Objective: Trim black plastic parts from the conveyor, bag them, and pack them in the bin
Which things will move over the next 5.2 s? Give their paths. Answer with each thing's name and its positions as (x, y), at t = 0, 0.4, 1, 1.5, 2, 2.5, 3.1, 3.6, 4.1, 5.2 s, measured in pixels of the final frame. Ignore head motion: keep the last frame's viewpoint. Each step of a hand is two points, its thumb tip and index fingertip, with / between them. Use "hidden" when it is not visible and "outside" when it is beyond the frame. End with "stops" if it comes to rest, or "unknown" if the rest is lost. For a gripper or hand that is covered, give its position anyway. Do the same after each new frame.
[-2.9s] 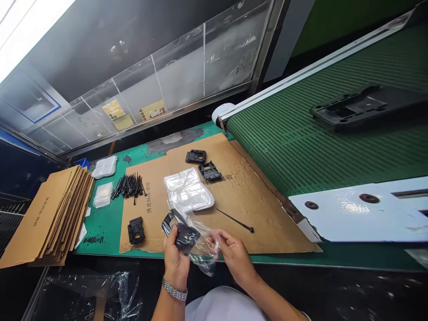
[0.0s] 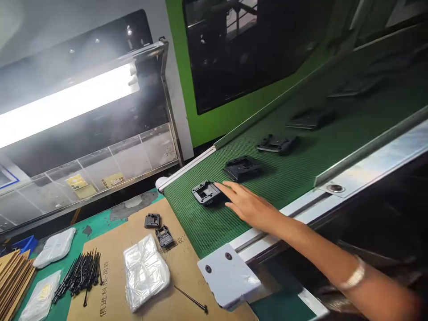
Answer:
black plastic part: (207, 193) (158, 282) outside outside outside outside outside outside outside outside
long black cable tie tool: (191, 299) (187, 299) (180, 299) outside outside outside outside outside outside outside
right hand: (231, 204)/(221, 195) (168, 290)/(167, 300) (169, 305)/(176, 319) outside outside outside outside outside outside outside

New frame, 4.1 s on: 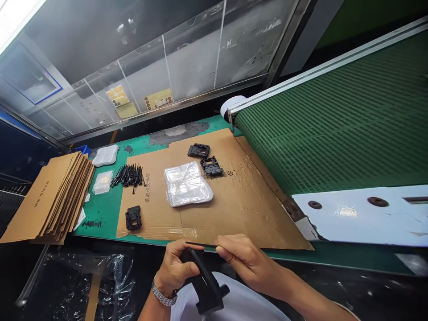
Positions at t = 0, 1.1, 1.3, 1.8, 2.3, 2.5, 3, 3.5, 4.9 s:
black plastic part: (207, 282) (203, 262) (208, 233) (196, 256) (189, 254) (188, 252) (179, 259) (175, 248) (191, 218)
long black cable tie tool: (203, 244) (202, 256) (201, 259) (203, 242) (199, 280) (200, 244) (202, 214) (223, 214) (235, 216)
left hand: (196, 267)/(202, 250) (206, 259)/(204, 237) (192, 232)/(177, 208) (183, 230)/(186, 223) (176, 230)/(181, 222) (179, 235)/(175, 219) (173, 233)/(198, 230) (180, 238)/(183, 249) (173, 215)/(171, 213)
right hand: (216, 247)/(228, 264) (212, 266)/(212, 267) (211, 252)/(216, 260) (214, 244)/(218, 260) (212, 272)/(221, 291) (208, 247)/(215, 263) (212, 219)/(215, 229) (224, 221)/(220, 215) (180, 184)/(181, 188)

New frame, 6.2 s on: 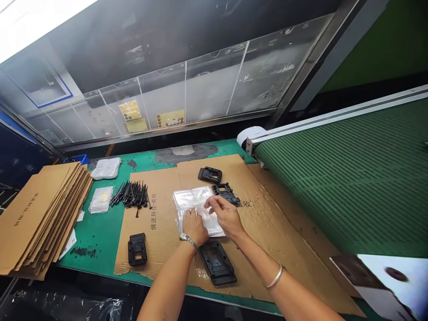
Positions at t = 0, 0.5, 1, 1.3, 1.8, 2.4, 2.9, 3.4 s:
black plastic part: (218, 263) (218, 263) (218, 263) (218, 263) (218, 263) (214, 266) (202, 312) (202, 289)
clear plastic bag: (199, 210) (248, 297) (234, 306) (232, 293) (217, 277) (180, 272) (182, 258) (197, 273)
left hand: (204, 227)/(202, 216) (221, 268)/(222, 252) (206, 266)/(207, 274) (197, 263)/(192, 252) (203, 278)/(198, 280) (165, 268)/(170, 254) (169, 259)/(170, 250) (184, 280)/(182, 264)
right hand: (209, 198)/(206, 204) (211, 248)/(213, 260) (232, 288)/(244, 296) (235, 295)/(241, 303) (223, 267)/(237, 276) (208, 268)/(206, 255) (217, 310)/(216, 316) (211, 295)/(213, 293)

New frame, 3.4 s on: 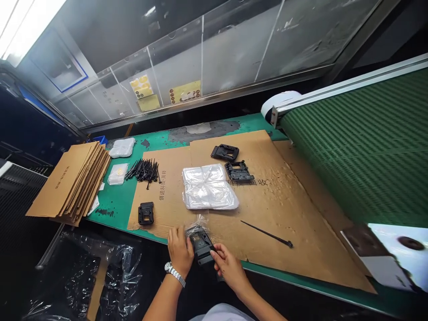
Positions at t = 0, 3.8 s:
black plastic part: (201, 245) (78, 297)
clear plastic bag: (199, 234) (81, 297)
right hand: (208, 249)/(212, 250) (81, 292)/(84, 287)

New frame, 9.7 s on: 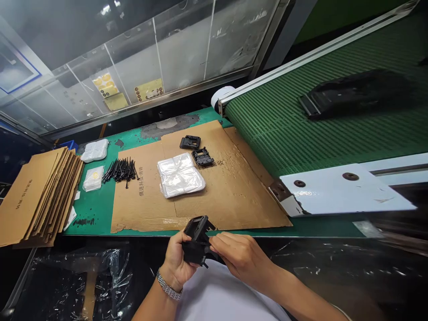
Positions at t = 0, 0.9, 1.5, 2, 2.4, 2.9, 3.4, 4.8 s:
black plastic part: (197, 241) (189, 242) (194, 260) (188, 253) (183, 229) (184, 247) (179, 244) (176, 217)
long black cable tie tool: (207, 236) (200, 226) (194, 234) (199, 237) (194, 238) (189, 239) (186, 237) (225, 206)
left hand: (192, 236)/(196, 236) (187, 227)/(186, 217) (188, 247)/(193, 235) (183, 241)/(189, 229) (168, 212)/(181, 212) (175, 225)/(173, 215) (170, 224)/(165, 215) (181, 227)/(181, 227)
right hand: (214, 243)/(218, 256) (205, 226)/(209, 240) (201, 234)/(212, 253) (213, 251)/(210, 259) (191, 252)/(193, 245) (194, 237)/(203, 251) (191, 235)/(201, 252) (176, 211)/(172, 206)

